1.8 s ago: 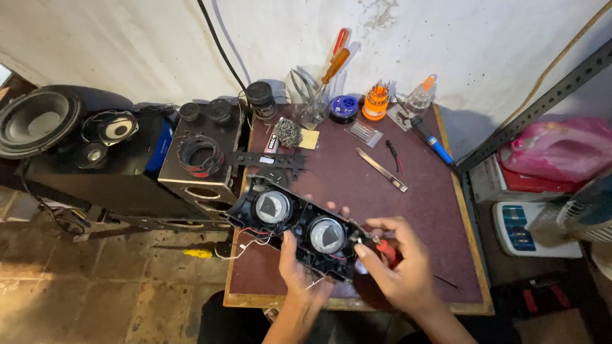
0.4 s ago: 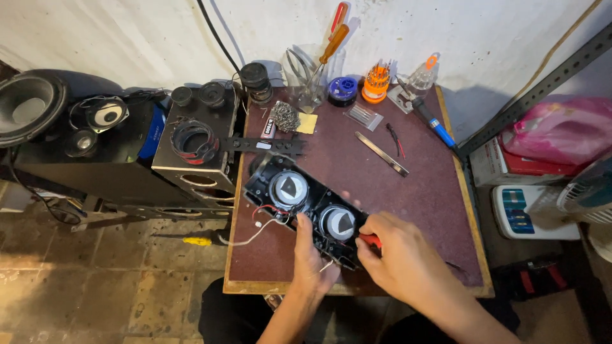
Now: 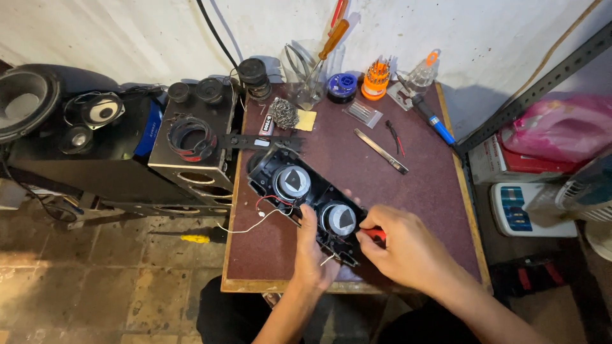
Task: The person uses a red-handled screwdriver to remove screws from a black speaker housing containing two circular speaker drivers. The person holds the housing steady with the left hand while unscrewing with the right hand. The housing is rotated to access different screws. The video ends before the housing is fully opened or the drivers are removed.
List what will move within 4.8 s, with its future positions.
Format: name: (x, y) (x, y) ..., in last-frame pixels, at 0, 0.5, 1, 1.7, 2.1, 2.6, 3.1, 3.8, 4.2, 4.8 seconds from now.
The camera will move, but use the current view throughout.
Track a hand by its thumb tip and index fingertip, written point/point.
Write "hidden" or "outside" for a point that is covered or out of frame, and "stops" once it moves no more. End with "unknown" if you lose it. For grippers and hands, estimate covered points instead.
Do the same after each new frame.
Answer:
black speaker housing with two drivers: (312, 204) (313, 202) (316, 201) (314, 201) (316, 202) (317, 200) (320, 200) (323, 198) stops
left hand: (304, 208)/(343, 193) (302, 207)/(339, 192) (304, 207)/(350, 195) (334, 206)/(337, 192) (344, 222)/(346, 196) (345, 220)/(349, 197) (348, 223)/(348, 196) (349, 220)/(352, 198) (357, 206)/(347, 191) (355, 204)/(346, 189)

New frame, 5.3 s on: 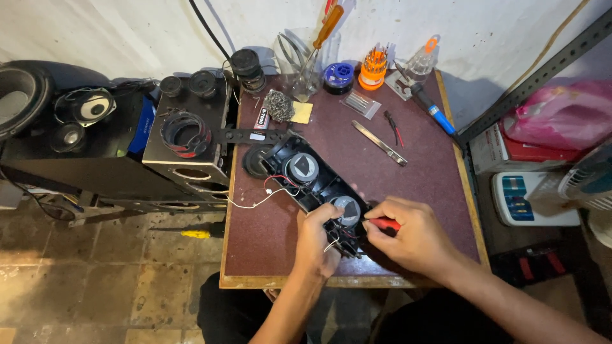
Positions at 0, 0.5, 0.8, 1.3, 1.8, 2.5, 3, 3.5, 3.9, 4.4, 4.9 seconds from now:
left hand: (354, 198)/(344, 183) (348, 199)/(342, 187) (352, 199)/(345, 188) (354, 196)/(348, 187) (353, 199)/(346, 187) (347, 203)/(349, 188) (347, 199)/(343, 185) (354, 199)/(346, 186) (353, 204)/(345, 188) (345, 214)/(355, 191) (346, 213)/(354, 190)

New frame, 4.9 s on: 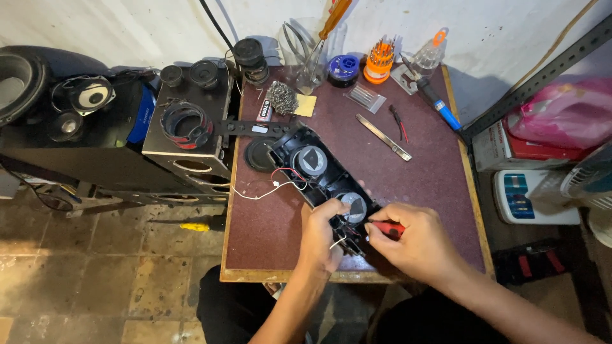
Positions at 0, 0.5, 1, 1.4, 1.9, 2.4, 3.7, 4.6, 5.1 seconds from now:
left hand: (350, 208)/(358, 185) (359, 195)/(350, 180) (349, 209)/(357, 185) (349, 208)/(357, 187) (348, 210)/(356, 184) (358, 194)/(350, 182) stops
right hand: (371, 228)/(372, 227) (369, 227)/(369, 221) (370, 230)/(371, 226) (370, 228)/(372, 223) (374, 227)/(373, 223) (368, 221)/(369, 221) (367, 220)/(368, 215) (371, 223)/(369, 222) (371, 223)/(369, 221)

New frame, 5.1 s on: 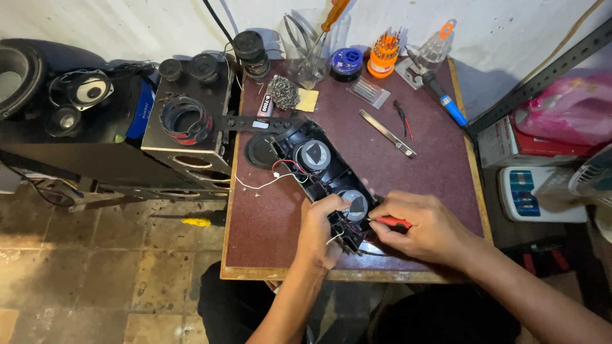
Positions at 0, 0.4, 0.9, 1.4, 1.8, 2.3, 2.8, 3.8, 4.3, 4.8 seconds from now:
left hand: (357, 190)/(354, 181) (354, 189)/(358, 179) (354, 190)/(363, 174) (356, 190)/(359, 176) (363, 190)/(357, 180) (359, 192)/(351, 179) (362, 194)/(354, 180) (362, 192)/(354, 182) (351, 202)/(360, 180) (351, 199)/(362, 185)

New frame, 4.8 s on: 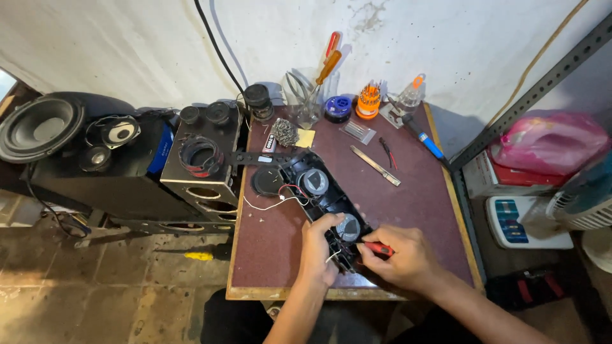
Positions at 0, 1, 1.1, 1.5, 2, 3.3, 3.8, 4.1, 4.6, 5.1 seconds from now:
left hand: (344, 219)/(353, 208) (354, 208)/(346, 206) (354, 207)/(344, 206) (351, 208)/(345, 205) (353, 208)/(346, 206) (354, 204)/(345, 204) (354, 204)/(346, 204) (350, 208)/(340, 208) (354, 207)/(347, 204) (353, 207)/(347, 207)

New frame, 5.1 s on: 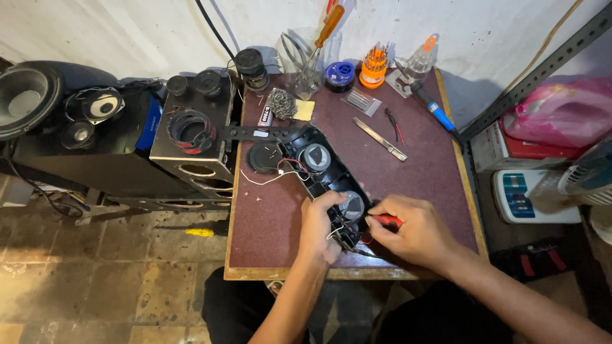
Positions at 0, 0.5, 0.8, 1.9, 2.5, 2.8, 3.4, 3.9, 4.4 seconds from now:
left hand: (355, 185)/(348, 185) (354, 186)/(345, 184) (354, 182)/(347, 183) (356, 187)/(348, 185) (355, 184)/(347, 185) (351, 185)/(343, 186) (355, 185)/(346, 184) (353, 179)/(357, 181) (349, 169)/(337, 175)

